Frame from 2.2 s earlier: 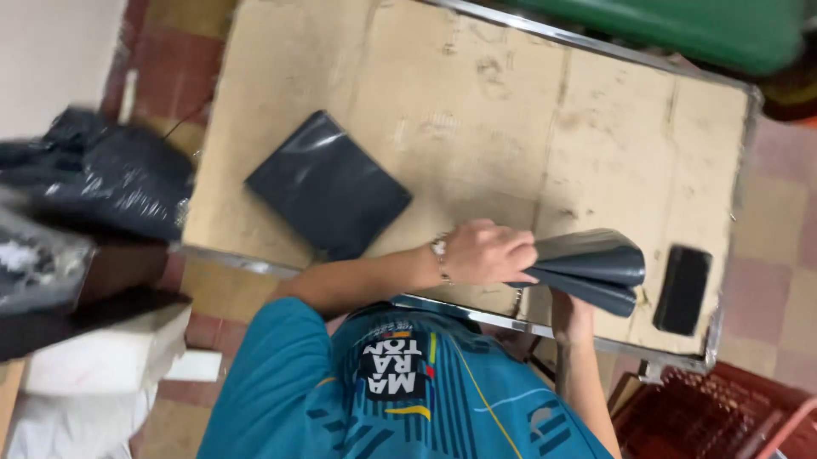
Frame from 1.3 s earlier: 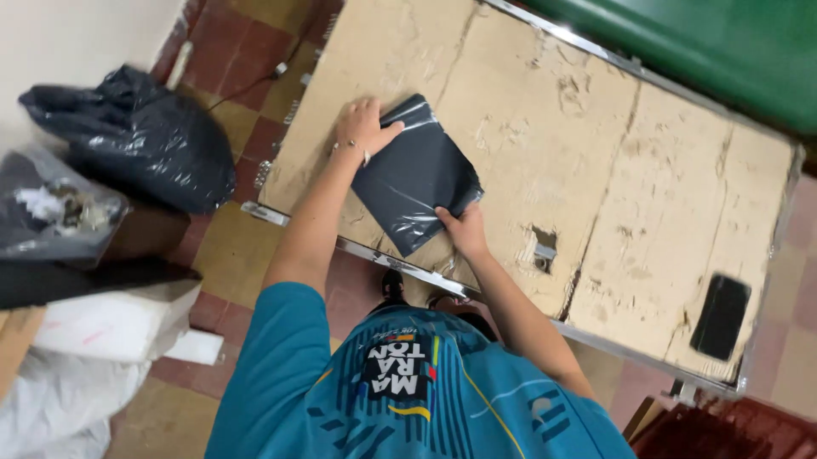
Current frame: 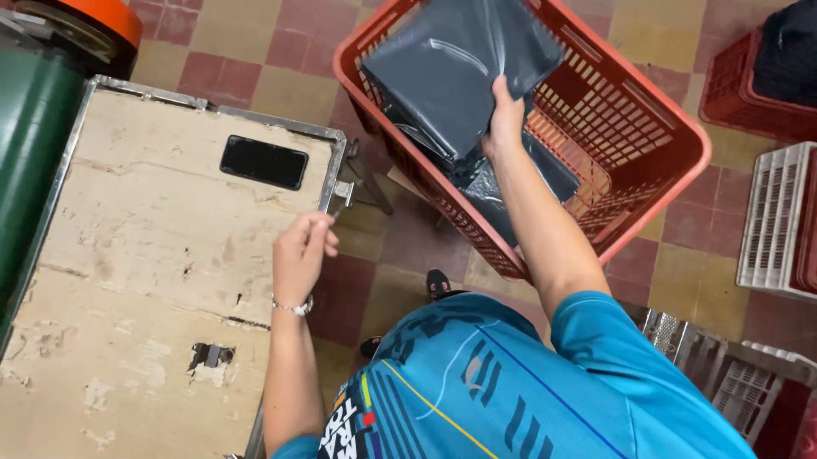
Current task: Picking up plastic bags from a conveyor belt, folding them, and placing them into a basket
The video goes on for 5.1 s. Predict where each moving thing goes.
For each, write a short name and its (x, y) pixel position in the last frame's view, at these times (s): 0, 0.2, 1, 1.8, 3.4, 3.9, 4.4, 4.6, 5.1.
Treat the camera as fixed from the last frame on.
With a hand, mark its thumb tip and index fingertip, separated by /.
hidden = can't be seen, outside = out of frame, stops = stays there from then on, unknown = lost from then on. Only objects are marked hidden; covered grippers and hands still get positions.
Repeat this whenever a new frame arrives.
folded black plastic bag: (453, 79) (450, 113) hidden hidden hidden hidden hidden hidden hidden
folded black plastic bag: (457, 70) (454, 106) (452, 101) hidden hidden hidden hidden hidden hidden
left hand: (320, 224)/(332, 226) (324, 261)/(334, 258) (247, 371)/(254, 369) outside outside outside outside outside outside
right hand: (498, 76)/(498, 82) (477, 108)/(487, 108) (439, 136)/(471, 65) (176, 297)/(162, 284) (3, 215)/(38, 224) (172, 375)/(156, 347) outside (153, 385)/(129, 390) (141, 382)/(146, 344)

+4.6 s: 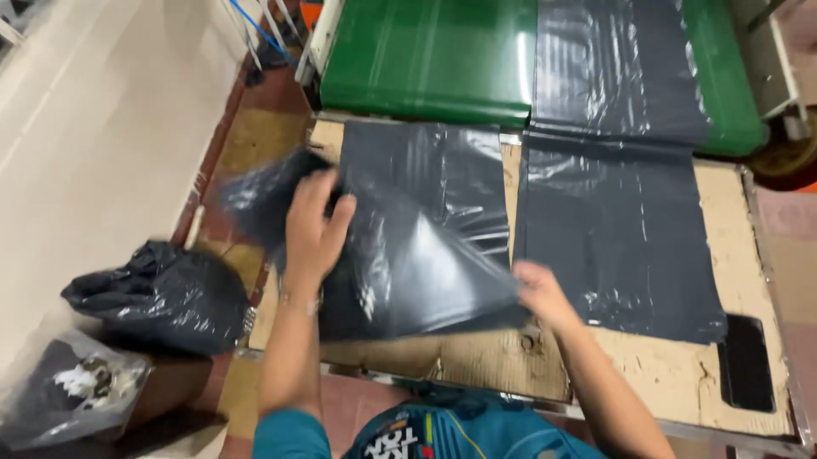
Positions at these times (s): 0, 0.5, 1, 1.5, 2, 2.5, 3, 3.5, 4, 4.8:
black plastic bag: (402, 242) (419, 207) (421, 204) (419, 207) (424, 207) (422, 214) (422, 208) (416, 255) (416, 266) (411, 316)
left hand: (350, 203)/(339, 186) (339, 284)/(316, 290) (329, 285)/(317, 285) (325, 289)/(315, 285) (380, 272)/(373, 252) (440, 251)/(433, 218) (424, 207)/(428, 205) (327, 210)/(338, 217) (414, 242)/(408, 211) (373, 312)/(377, 326)
right hand: (510, 292)/(504, 273) (492, 266)/(515, 255) (492, 313)/(504, 308) (497, 303)/(501, 305) (465, 300)/(473, 284) (457, 184)/(473, 161) (468, 155)/(487, 148) (488, 266)/(488, 268) (411, 249)/(419, 219) (408, 369)/(401, 356)

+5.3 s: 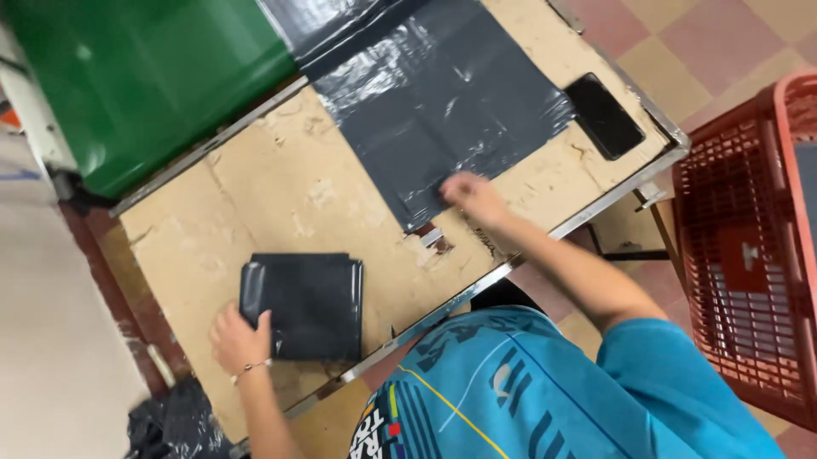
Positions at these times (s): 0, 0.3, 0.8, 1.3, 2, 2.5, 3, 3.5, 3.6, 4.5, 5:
black plastic bag: (421, 83) (421, 62) (419, 57) (419, 76) (410, 34) (497, 194) (442, 156) (441, 150) (441, 148) (451, 151) (455, 163)
left hand: (273, 307)/(246, 300) (436, 202)/(426, 179) (439, 191)/(439, 197) (449, 210)/(440, 191) (428, 216)/(424, 211) (415, 401)/(485, 350) (331, 149)/(327, 154) (365, 153)/(338, 144) (413, 153)/(391, 137) (341, 172)/(367, 175) (371, 177)/(351, 195)
right hand: (445, 192)/(444, 189) (512, 94)/(530, 80) (508, 103)/(538, 75) (507, 102)/(541, 78) (539, 57)/(543, 22) (749, 152)/(739, 145) (474, 53)/(480, 43) (463, 63)/(482, 39) (462, 65)/(481, 41) (539, 118)/(541, 110) (579, 158)/(560, 161)

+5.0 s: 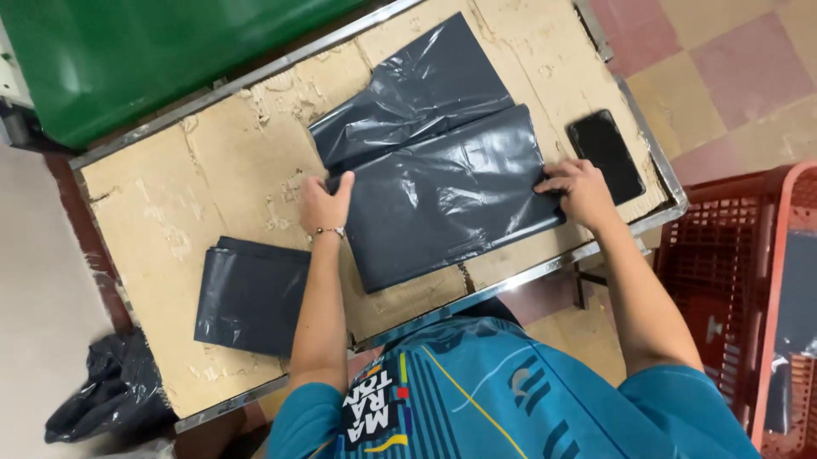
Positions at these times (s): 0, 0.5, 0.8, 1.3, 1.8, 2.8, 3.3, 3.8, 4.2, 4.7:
black plastic bag: (251, 296) (251, 296) (251, 296) (251, 296) (251, 296) (251, 296) (251, 296) (275, 295) (314, 334) outside
black plastic bag: (434, 172) (422, 160) (435, 180) (439, 200) (443, 202) (517, 196) (249, 293) (268, 289) (321, 332) outside
left hand: (344, 170)/(321, 184) (334, 145)/(322, 128) (349, 218)/(353, 225) (368, 268)/(366, 260) (394, 284)/(387, 279) (478, 171)/(467, 169) (197, 301)/(178, 308) (237, 279)/(216, 270) (311, 342)/(321, 329) outside
right hand: (561, 191)/(542, 190) (452, 67)/(473, 37) (453, 88)/(449, 69) (546, 182)/(545, 181) (428, 263)/(427, 219) (539, 224)/(540, 219) (308, 298)/(311, 295) (309, 305)/(322, 278) (385, 323)/(381, 275) outside

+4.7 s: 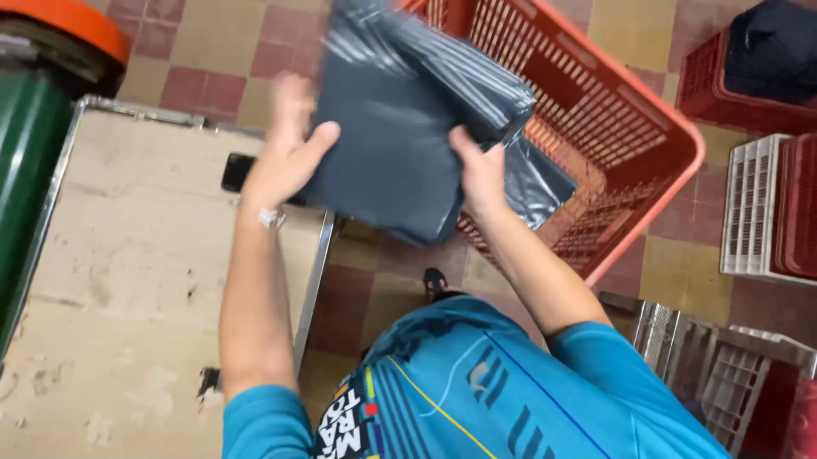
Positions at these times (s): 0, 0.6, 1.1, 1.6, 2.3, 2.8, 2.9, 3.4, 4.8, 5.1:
black plastic bag: (406, 138) (473, 112) hidden hidden hidden hidden hidden hidden hidden hidden
black plastic bag: (411, 125) (460, 76) hidden hidden hidden hidden hidden hidden hidden hidden
left hand: (336, 129)/(306, 84) (415, 103)/(410, 81) (85, 390)/(86, 388) outside outside outside outside outside outside outside
right hand: (449, 134)/(456, 118) (505, 129)/(521, 121) (201, 268)/(196, 264) (28, 282)/(39, 289) (229, 385)/(231, 381) outside outside (143, 410)/(159, 379) (21, 446)/(2, 449) (155, 437)/(142, 446)

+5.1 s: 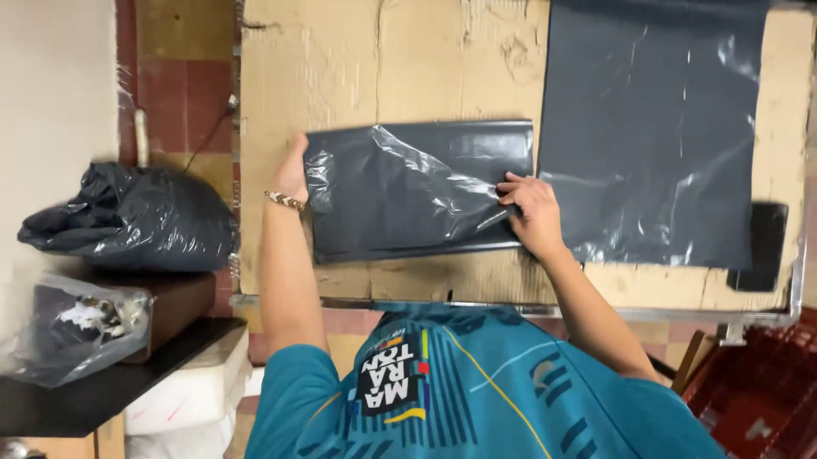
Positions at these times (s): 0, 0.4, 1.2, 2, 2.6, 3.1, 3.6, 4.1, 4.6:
black plastic bag: (419, 189) (413, 203) (420, 236) (417, 222) (417, 214) stops
black plastic bag: (651, 121) (651, 121) (651, 121) (670, 153) (683, 116) (721, 240) (667, 199) (569, 166) (572, 170)
left hand: (299, 135)/(313, 134) (396, 169)/(372, 138) (400, 291)/(387, 284) (430, 202)/(422, 165) (552, 198)/(570, 199) (654, 367)/(664, 377) (553, 142)/(550, 124) (487, 88)/(467, 78) (584, 166)/(580, 143)
right hand: (501, 207)/(503, 205) (440, 212)/(448, 169) (408, 311)/(393, 284) (551, 257)/(588, 222) (585, 252)/(587, 255) (684, 364)/(686, 352) outside (678, 83)/(685, 79) (658, 78)/(682, 69)

